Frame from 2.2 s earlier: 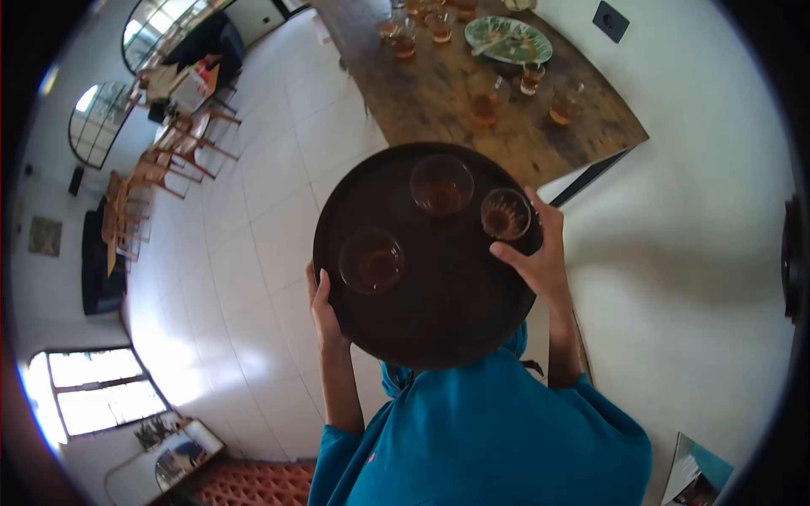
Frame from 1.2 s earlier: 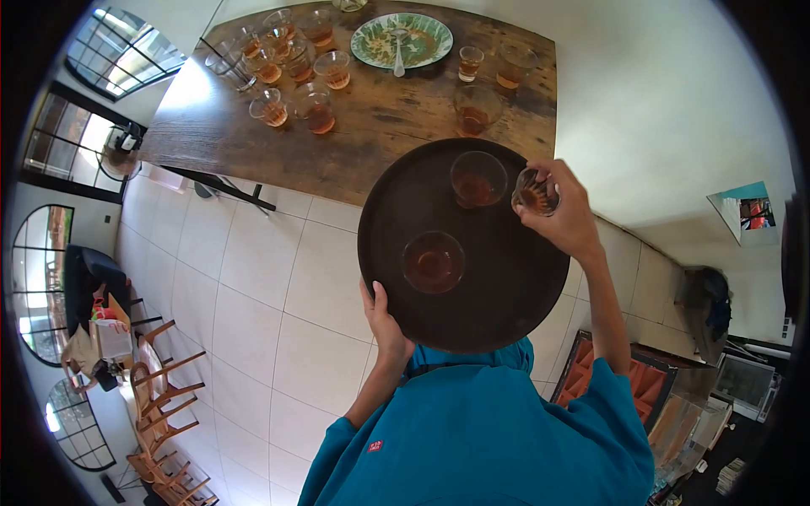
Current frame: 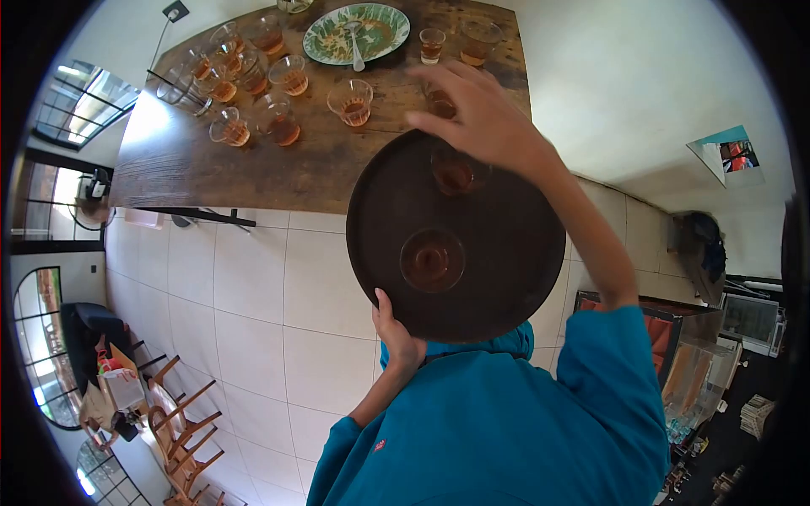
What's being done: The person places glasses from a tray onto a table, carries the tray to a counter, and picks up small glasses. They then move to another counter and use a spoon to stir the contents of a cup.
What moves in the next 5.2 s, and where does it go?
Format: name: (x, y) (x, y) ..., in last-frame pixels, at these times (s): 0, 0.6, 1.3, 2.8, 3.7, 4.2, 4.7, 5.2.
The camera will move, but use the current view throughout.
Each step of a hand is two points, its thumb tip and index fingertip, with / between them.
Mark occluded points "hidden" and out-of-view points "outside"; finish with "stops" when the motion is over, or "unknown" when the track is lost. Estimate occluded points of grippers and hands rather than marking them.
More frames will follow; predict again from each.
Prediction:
round dark serving tray: (456, 235) (456, 230) (455, 229) (296, 319) (684, 253) (712, 248) (739, 252) (740, 292)
wide glass with amber drink: (457, 171) (481, 159) (492, 81) (491, 78) (491, 78) hidden hidden hidden
wide glass with amber drink: (432, 261) (428, 259) (431, 260) (388, 134) (576, 136) hidden hidden hidden
left hand: (375, 290)/(391, 274) (375, 286)/(392, 270) (372, 286)/(388, 272) (255, 406)/(260, 374) (572, 245)/(584, 222) (683, 210)/(675, 195) (728, 217)/(725, 210) (741, 268)/(739, 266)
right hand: (417, 126)/(417, 70) (469, 181)/(489, 121) (477, 86)/(498, 45) (386, 164)/(392, 109) (698, 292)/(694, 262) (709, 283)/(709, 277) (735, 289)/(734, 291) (729, 328)/(727, 330)

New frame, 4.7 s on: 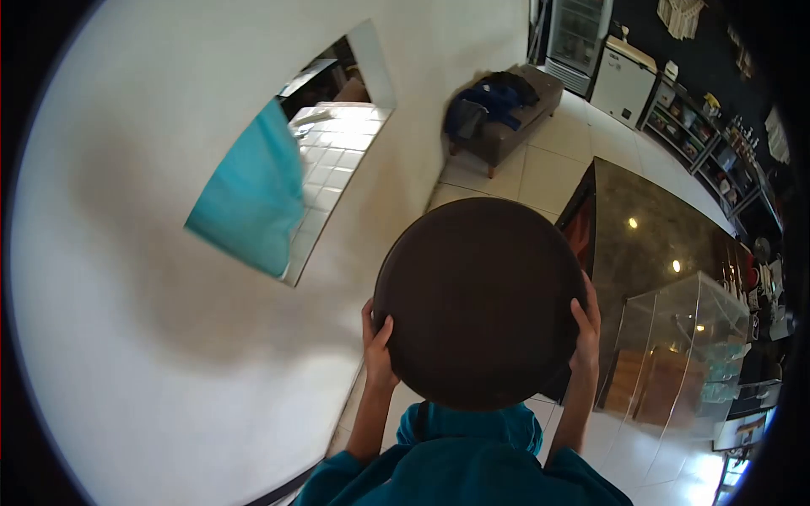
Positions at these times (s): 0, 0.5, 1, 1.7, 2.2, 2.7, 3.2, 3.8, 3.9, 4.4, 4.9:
round dark serving tray: (480, 304) (580, 155) (628, 168) (648, 226) (681, 171) hidden hidden hidden hidden hidden hidden
left hand: (390, 316)/(380, 295) (533, 134)/(527, 131) (613, 148)/(616, 147) (657, 223)/(667, 231) (693, 152)/(696, 159) (718, 122)/(720, 121) (732, 123)/(730, 120) (737, 120)/(736, 120) (736, 122)/(736, 123) (727, 134)/(724, 128) (725, 134)/(723, 131)
right hand: (571, 299)/(576, 272) (634, 188)/(635, 183) (641, 240)/(647, 250) (600, 254)/(590, 267) (699, 194)/(701, 203) (723, 140)/(725, 141) (735, 133)/(735, 133) (738, 127)/(738, 127) (737, 127)/(738, 127) (727, 134)/(729, 131) (725, 134)/(726, 134)

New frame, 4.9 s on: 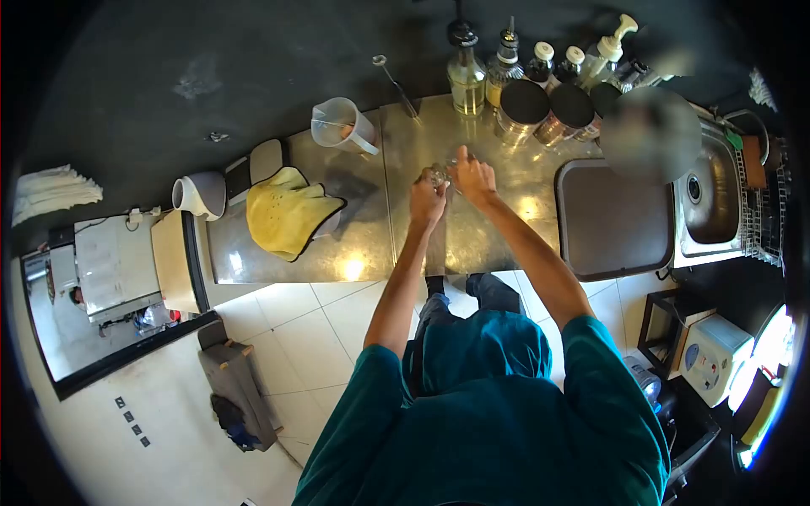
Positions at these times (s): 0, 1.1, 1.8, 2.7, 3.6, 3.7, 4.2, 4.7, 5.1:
small clear shot glass: (456, 172) (536, 406) outside outside outside stops
small clear shot glass: (437, 178) (613, 397) outside outside outside outside outside outside outside
small clear shot glass: (429, 175) (586, 438) outside outside outside outside outside outside outside
left hand: (446, 182)/(434, 172) (610, 384)/(619, 393) outside outside outside outside outside outside outside
right hand: (451, 170)/(462, 147) (569, 409)/(563, 395) outside outside outside outside outside outside outside

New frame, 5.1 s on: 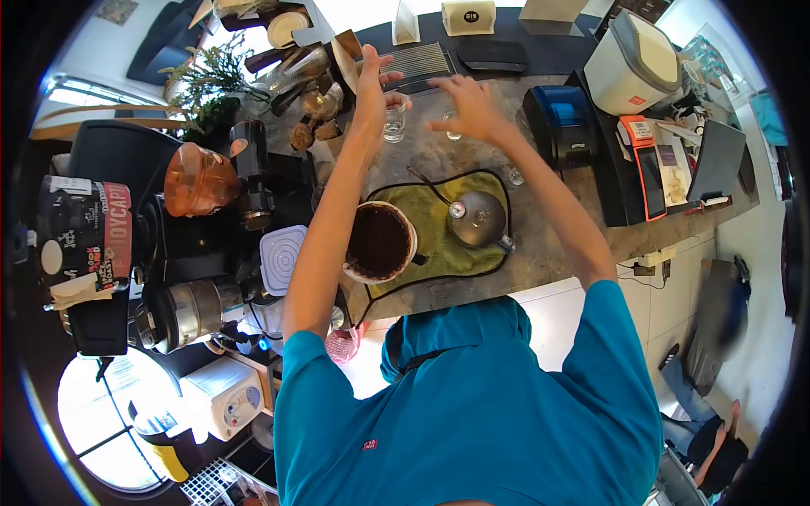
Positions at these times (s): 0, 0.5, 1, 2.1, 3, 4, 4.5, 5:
small clear shot glass: (516, 175) (516, 175) hidden (458, 150) (444, 142) stops
small clear shot glass: (395, 120) (385, 118) (407, 131) stops
metal spoon: hidden hidden (329, 190) (329, 190) (326, 192) (329, 235) (368, 259) (391, 242)
left hand: (368, 49)/(391, 60) (377, 72)/(352, 58) (272, 295)/(285, 282) (376, 321)/(381, 315) (362, 324)/(365, 313) (345, 281)/(345, 260) (365, 283)/(340, 243) (384, 278)/(347, 241)
right hand: (431, 121)/(435, 87) (383, 131)/(382, 100) (406, 141)/(403, 117) (458, 157)/(455, 136) (340, 186)/(343, 179) (380, 166)/(384, 172) (395, 230)/(405, 230) (422, 204)/(429, 221)

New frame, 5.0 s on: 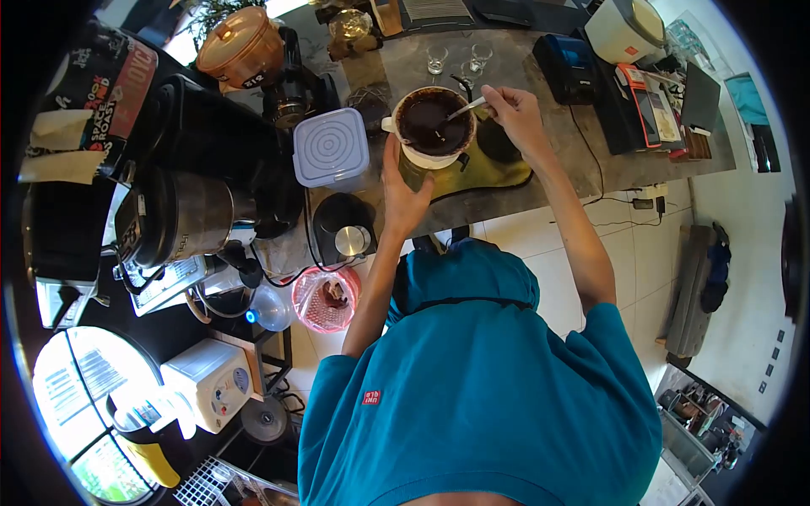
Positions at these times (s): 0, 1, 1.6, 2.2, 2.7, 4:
metal spoon: (466, 109) (455, 105) (466, 104) (461, 100) (469, 105) (483, 100)
left hand: (431, 175)/(393, 135) (434, 183)/(394, 139) (443, 170)/(403, 131) (446, 157)/(417, 120) (445, 152)/(431, 119) (446, 150)/(434, 118)
right hand: (484, 88)/(485, 110) (458, 98)/(470, 92) (472, 84)/(483, 104) (489, 70)/(492, 91) (486, 86)/(492, 102) (491, 84)/(498, 97)

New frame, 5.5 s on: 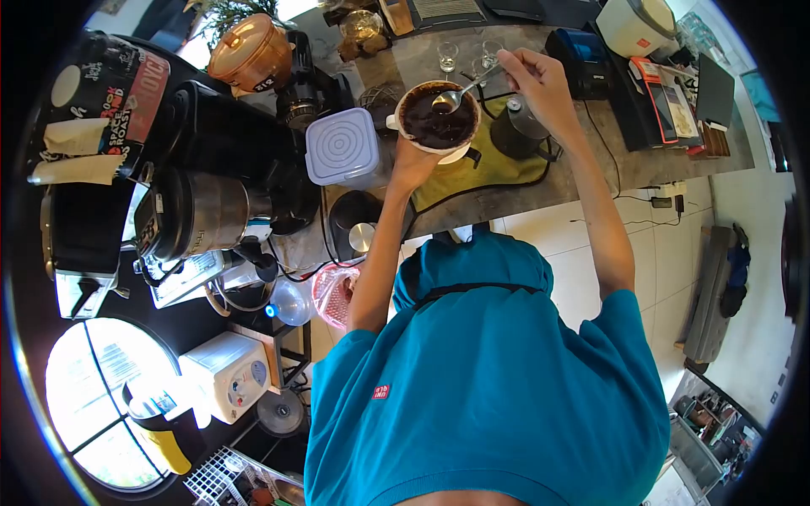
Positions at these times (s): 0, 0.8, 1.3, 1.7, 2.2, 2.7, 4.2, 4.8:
metal spoon: (471, 86) (472, 103) (467, 88) (471, 104) (464, 98) (472, 101) (470, 102) (452, 103)
left hand: (461, 145)/(440, 108) (450, 148)/(434, 118) (451, 148)/(442, 123) (450, 146)/(437, 119) (453, 146)/(437, 116) (457, 150)/(441, 118) (448, 150)/(436, 125) (448, 148)/(437, 124)
right hand: (502, 55)/(507, 77) (487, 84)/(494, 105) (490, 69)/(500, 77) (480, 89)/(490, 102) (496, 70)/(499, 93) (482, 88)/(491, 100) (495, 77)/(499, 100) (475, 82)/(485, 93)

